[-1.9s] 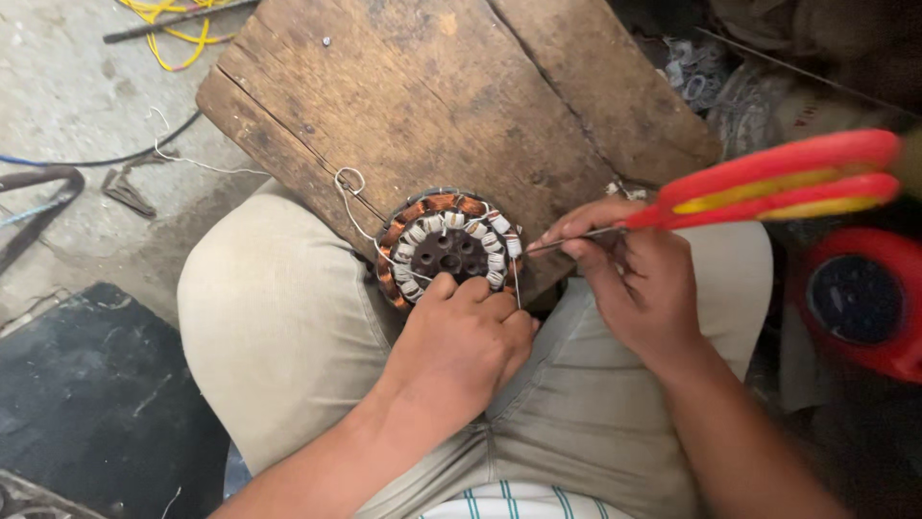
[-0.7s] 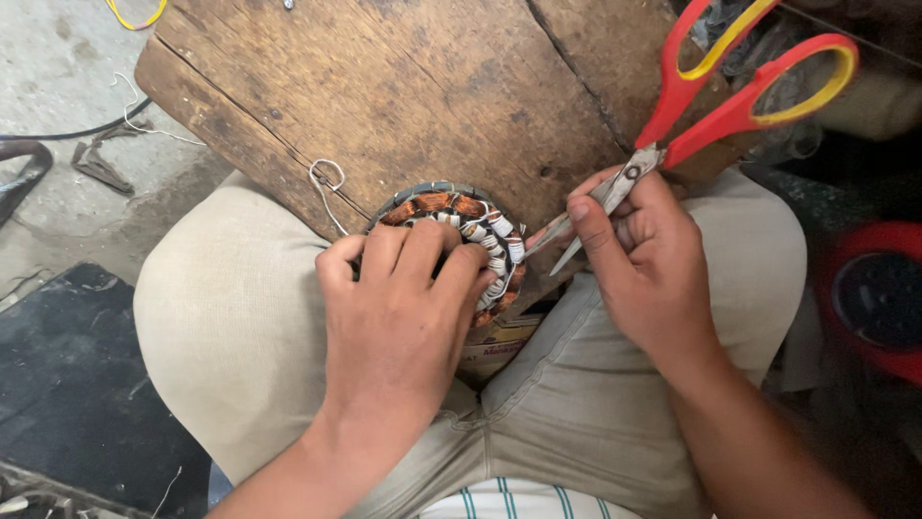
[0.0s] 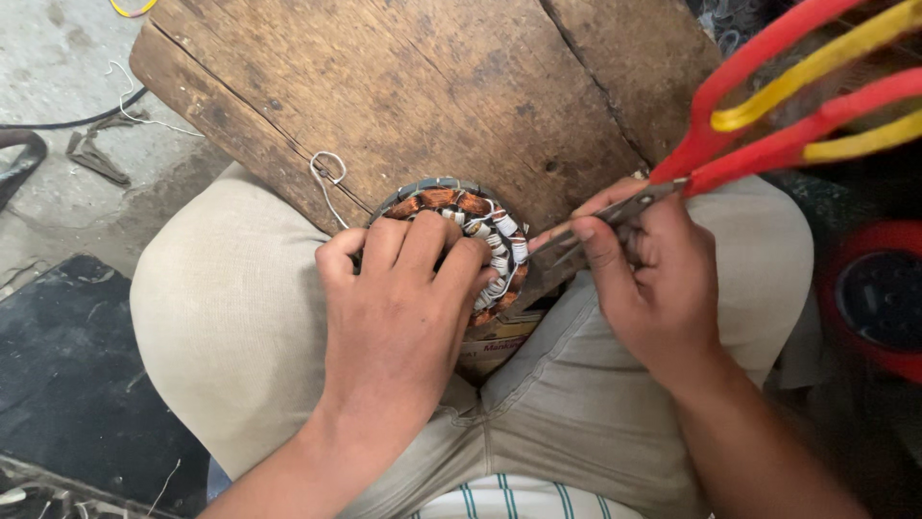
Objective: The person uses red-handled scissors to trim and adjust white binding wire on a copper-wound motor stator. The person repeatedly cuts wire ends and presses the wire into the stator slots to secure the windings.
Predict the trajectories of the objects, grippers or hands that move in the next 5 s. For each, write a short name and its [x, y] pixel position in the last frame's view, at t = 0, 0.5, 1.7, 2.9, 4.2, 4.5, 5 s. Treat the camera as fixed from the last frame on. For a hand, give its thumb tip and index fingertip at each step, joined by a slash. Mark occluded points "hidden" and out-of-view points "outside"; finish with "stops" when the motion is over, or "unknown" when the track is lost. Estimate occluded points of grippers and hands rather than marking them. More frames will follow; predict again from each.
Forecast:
red-handled scissors: [713, 159] [683, 132] [664, 126] [572, 211] stops
copper-wound motor stator: [451, 252] [449, 255] [449, 265] [441, 362] [498, 333] [486, 356] [466, 338]
white binding string: [511, 271] [511, 271] [484, 225] [484, 327] hidden hidden hidden
left hand: [489, 279]/[476, 256] [486, 277]/[473, 259] [463, 257]/[467, 223] [475, 307]/[459, 289] [508, 360]/[494, 276] [490, 384]/[512, 311] [461, 377]/[485, 287]
right hand: [586, 222]/[592, 211] [572, 214]/[574, 205] [581, 207]/[575, 198] [516, 348]/[519, 323] [517, 289]/[537, 265] [527, 286]/[551, 267] [530, 291]/[538, 272]

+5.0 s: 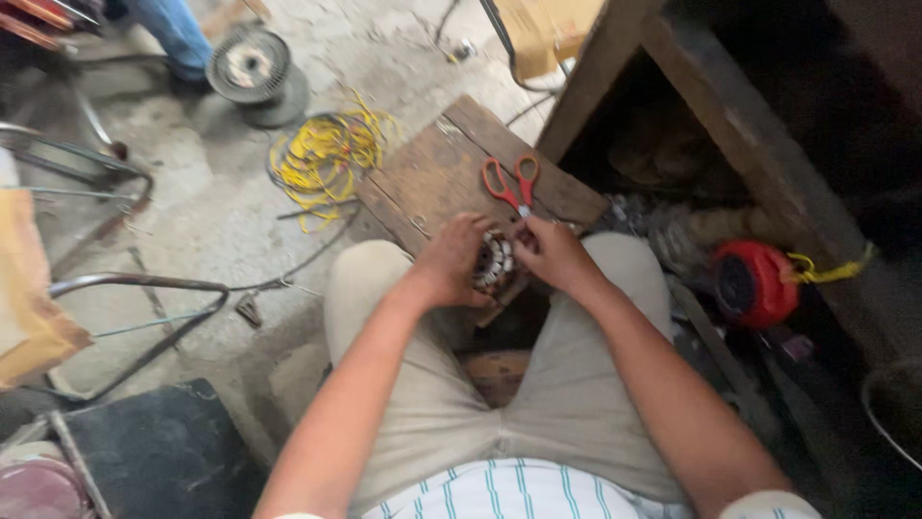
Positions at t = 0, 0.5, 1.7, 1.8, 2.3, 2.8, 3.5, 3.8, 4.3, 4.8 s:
white binding string: hidden [504, 247] [508, 247] [508, 242] [509, 227] [513, 245] [527, 249] [533, 251] hidden hidden
left hand: [488, 303]/[492, 220] [494, 281]/[490, 210] [492, 271]/[489, 213] [493, 268]/[488, 211] [492, 270]/[490, 215] [493, 272]/[490, 216] [504, 279]/[496, 225] [501, 283]/[495, 231] [488, 278]/[486, 229] [485, 274]/[485, 226]
right hand: [514, 244]/[516, 238] [513, 250]/[512, 241] [518, 245]/[525, 239] [516, 243]/[527, 240] [512, 250]/[512, 240] [521, 245]/[528, 235] [516, 256]/[529, 254] [539, 219]/[557, 232] [505, 256]/[509, 247] [505, 251]/[505, 244]

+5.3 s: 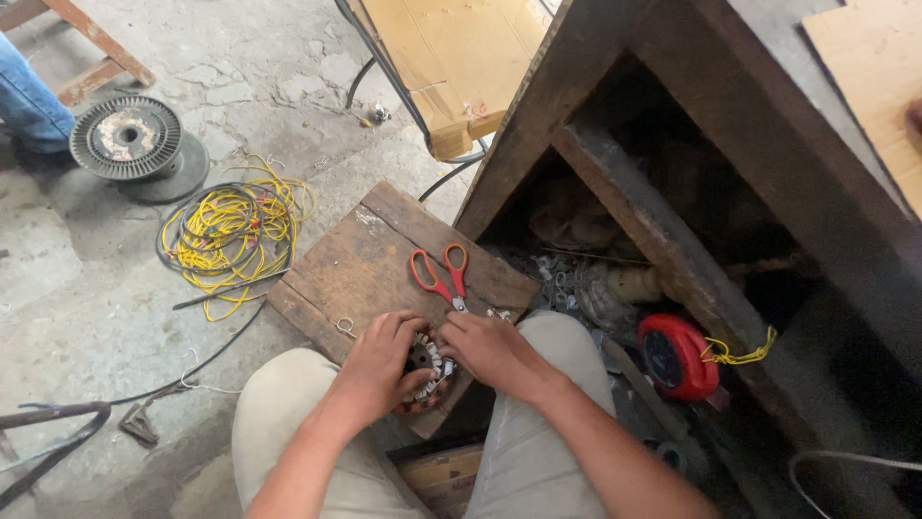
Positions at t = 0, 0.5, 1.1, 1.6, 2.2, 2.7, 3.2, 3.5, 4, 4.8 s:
white binding string: hidden [458, 341] [456, 347] [455, 341] [452, 343] [450, 345] [477, 329] [456, 345] [495, 307] [479, 329]
right hand: [443, 355]/[448, 344] [465, 334]/[459, 320] [465, 321]/[456, 322] [459, 344]/[461, 343] [457, 360]/[455, 349] [452, 357]/[447, 341] [503, 278]/[500, 283] [460, 335]/[461, 326] [456, 351]/[462, 344] [492, 293]/[494, 286]

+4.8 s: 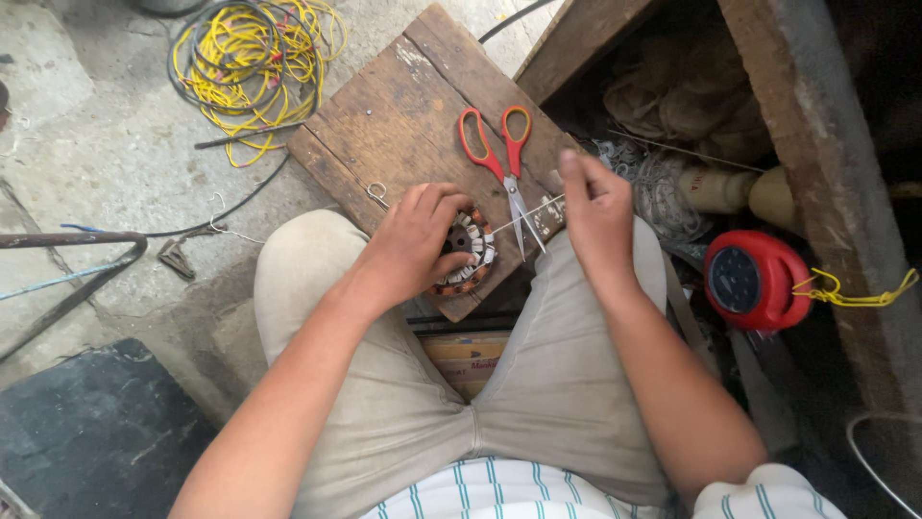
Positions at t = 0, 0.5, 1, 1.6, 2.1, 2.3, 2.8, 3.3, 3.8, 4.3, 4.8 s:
white binding string: [526, 215] [553, 194] [492, 233] [508, 220] [556, 184] [553, 182] [544, 189] [555, 202] [509, 211] [541, 168] [541, 178]
right hand: [549, 172]/[552, 163] [496, 240]/[502, 234] [485, 240]/[503, 222] [604, 150]/[629, 136] [492, 246]/[499, 235] [503, 236]/[513, 222] [487, 235]/[481, 221] [489, 245]/[499, 234] [513, 207]/[512, 197] [507, 222]/[516, 213] [488, 246]/[497, 241]

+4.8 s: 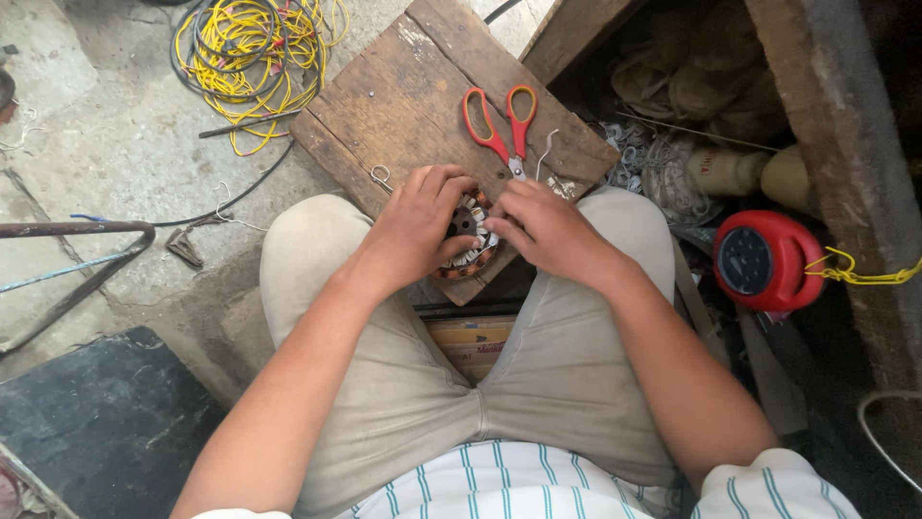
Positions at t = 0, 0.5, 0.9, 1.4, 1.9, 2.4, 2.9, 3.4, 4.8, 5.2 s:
white binding string: [543, 159] [514, 211] [503, 187] [492, 193] [489, 203] [488, 202] [534, 199] [497, 216] [531, 172] [545, 154]
right hand: [490, 229]/[499, 224] [521, 190]/[519, 180] [501, 219]/[511, 208] [493, 219]/[504, 208] [490, 220]/[506, 206] [490, 219]/[500, 212] [571, 162]/[572, 123] [498, 222]/[501, 203] [514, 199]/[520, 189] [493, 219]/[504, 212]

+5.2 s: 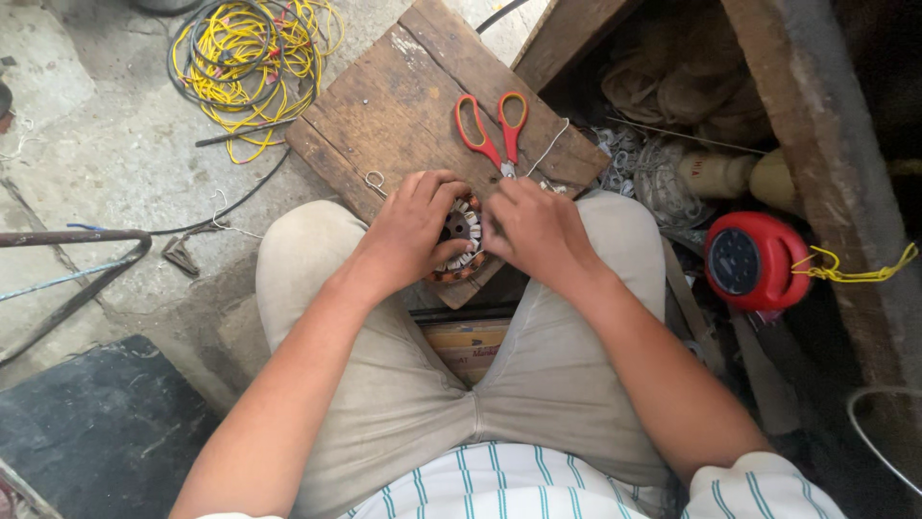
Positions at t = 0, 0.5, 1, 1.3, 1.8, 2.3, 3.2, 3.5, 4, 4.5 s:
white binding string: [540, 156] [542, 155] [527, 181] [545, 152] [509, 208] [503, 205] [524, 152] stops
right hand: [490, 220]/[501, 213] [484, 223]/[495, 220] [537, 163]/[578, 122] [494, 228]/[482, 196] [509, 201]/[507, 171] [522, 176]/[514, 186] [493, 248]/[506, 241] [492, 233]/[501, 226] [502, 233]/[509, 224] [488, 230]/[498, 224]

